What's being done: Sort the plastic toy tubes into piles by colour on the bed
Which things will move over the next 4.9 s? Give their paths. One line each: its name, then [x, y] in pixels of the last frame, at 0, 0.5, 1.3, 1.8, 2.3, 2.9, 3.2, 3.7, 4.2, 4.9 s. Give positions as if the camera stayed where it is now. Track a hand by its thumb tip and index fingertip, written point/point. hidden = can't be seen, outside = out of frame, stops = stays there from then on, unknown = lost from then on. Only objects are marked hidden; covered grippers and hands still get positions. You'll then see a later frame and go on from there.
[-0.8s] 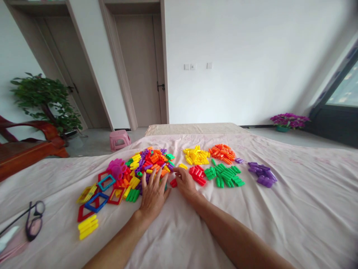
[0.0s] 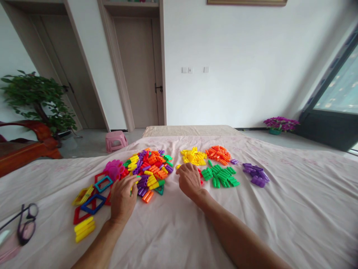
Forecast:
green tube block: [161, 182] [168, 176] [181, 165] [212, 165] [214, 169] stops
yellow tube block: [152, 181] [152, 181] [152, 181] [152, 181] [152, 181] [159, 184] [185, 158] [187, 161] stops
left hand: [135, 183]/[141, 178] [146, 186]/[149, 180] [149, 189]/[149, 184] [148, 189]/[149, 184] [147, 188]/[147, 183] [151, 190]/[152, 184] [148, 188]/[149, 183] [146, 188]/[149, 184] [145, 188]/[148, 181] [145, 188]/[151, 181]
right hand: [181, 176]/[176, 175] [162, 185]/[160, 182] [184, 162]/[181, 164] [218, 161]/[217, 165] [167, 184]/[163, 182] [163, 187]/[163, 186] [187, 160]/[187, 159] [193, 163]/[189, 157] [167, 188]/[159, 185] [163, 185]/[162, 188]

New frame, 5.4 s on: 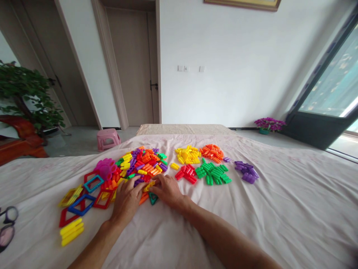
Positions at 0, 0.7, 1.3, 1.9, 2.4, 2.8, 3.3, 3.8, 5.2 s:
yellow tube block: [149, 186] [149, 189] [150, 189] [159, 174] [188, 158] [187, 159] [186, 160] [186, 160] hidden
orange tube block: hidden hidden hidden hidden [156, 173] [156, 173] [156, 173] [156, 173] [173, 166]
left hand: [141, 187]/[147, 182] [142, 187]/[147, 184] [142, 187]/[147, 184] [135, 183]/[140, 179] [123, 180]/[126, 175] [119, 179]/[122, 174] [121, 179]/[122, 174] stops
right hand: [151, 189]/[152, 182] [154, 189]/[151, 185] [154, 190]/[150, 185] [162, 176]/[161, 173] [190, 156]/[190, 152] [185, 162]/[180, 158] [160, 188]/[152, 185] [162, 183]/[154, 182] [171, 171]/[171, 161]

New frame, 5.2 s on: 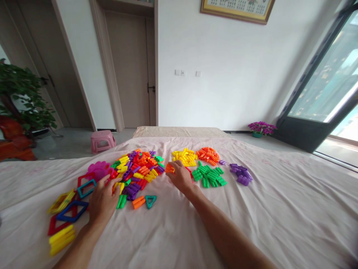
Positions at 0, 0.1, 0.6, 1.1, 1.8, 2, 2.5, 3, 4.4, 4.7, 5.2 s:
orange tube block: [170, 169] [180, 162] [210, 154] [213, 164] stops
yellow tube block: [152, 175] [152, 175] [152, 175] [152, 175] [152, 175] [152, 175] [152, 175] [152, 175] [147, 182] [160, 171] [176, 156]
right hand: [168, 173]/[167, 164] [178, 165]/[178, 157] [210, 157]/[209, 151] [163, 179]/[156, 171] [152, 187]/[149, 173] [154, 186]/[151, 178] [155, 184]/[151, 177] [153, 181]/[152, 176] [147, 187]/[143, 182] [158, 176]/[157, 167] [179, 160]/[177, 153]

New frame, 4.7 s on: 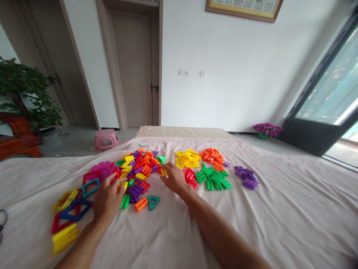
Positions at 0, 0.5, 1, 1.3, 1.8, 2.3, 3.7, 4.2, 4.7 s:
yellow tube block: [164, 172] [179, 157] [181, 158] [181, 158] [181, 158] hidden hidden hidden hidden
red tube block: [145, 186] [145, 186] [145, 186] [143, 186] [162, 174] [184, 188] stops
orange tube block: [141, 204] [141, 204] [141, 204] [141, 204] [141, 204] [141, 204] [141, 204] [142, 203] [192, 161]
left hand: [121, 184]/[125, 179] [122, 184]/[125, 179] [122, 184]/[126, 179] [122, 184]/[126, 179] [122, 184]/[126, 179] [122, 184]/[126, 179] [113, 180]/[117, 173] unknown
right hand: [161, 177]/[160, 168] [182, 160]/[180, 154] [145, 191]/[146, 183] [143, 195]/[143, 184] [167, 171]/[162, 172] [195, 166]/[188, 163] [154, 201]/[155, 188] [139, 213]/[141, 198] [190, 164]/[193, 158]

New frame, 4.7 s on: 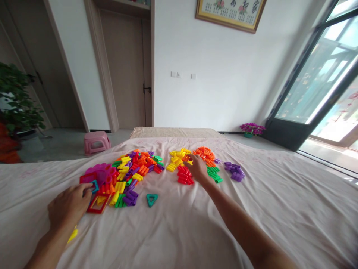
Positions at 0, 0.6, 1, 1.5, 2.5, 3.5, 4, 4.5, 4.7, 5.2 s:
orange tube block: [187, 159] [209, 162] [209, 162] [209, 162] [209, 162] [209, 162] hidden hidden hidden hidden
red tube block: [158, 170] [158, 170] [158, 170] [158, 169] [181, 170] stops
purple tube block: [131, 197] [131, 197] [131, 197] [131, 197] [131, 197] [133, 198] [192, 161] [226, 166] [229, 169] [229, 169]
right hand: [185, 162]/[187, 156] [210, 164]/[213, 165] [202, 159]/[201, 156] [157, 172]/[159, 171] [188, 167]/[183, 162] [134, 205]/[131, 192] [191, 164]/[192, 158] [224, 167]/[224, 160] [201, 169]/[197, 163] [130, 208]/[133, 195]

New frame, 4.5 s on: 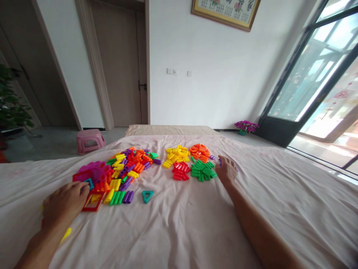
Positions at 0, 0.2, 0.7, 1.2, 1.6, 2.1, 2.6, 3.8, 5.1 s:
purple tube block: [128, 197] [128, 197] [128, 196] [166, 172] [217, 160] [225, 163] stops
purple tube block: [157, 161] [157, 161] [157, 161] [157, 161] [157, 161] [157, 161] [156, 162] [213, 158] [213, 158]
right hand: [218, 163]/[219, 156] [196, 164]/[193, 159] [125, 205]/[128, 192] [166, 177]/[164, 169] [215, 162]/[217, 157] [180, 168]/[176, 163] [158, 168]/[154, 165] [183, 170]/[178, 171] [161, 186]/[155, 188]

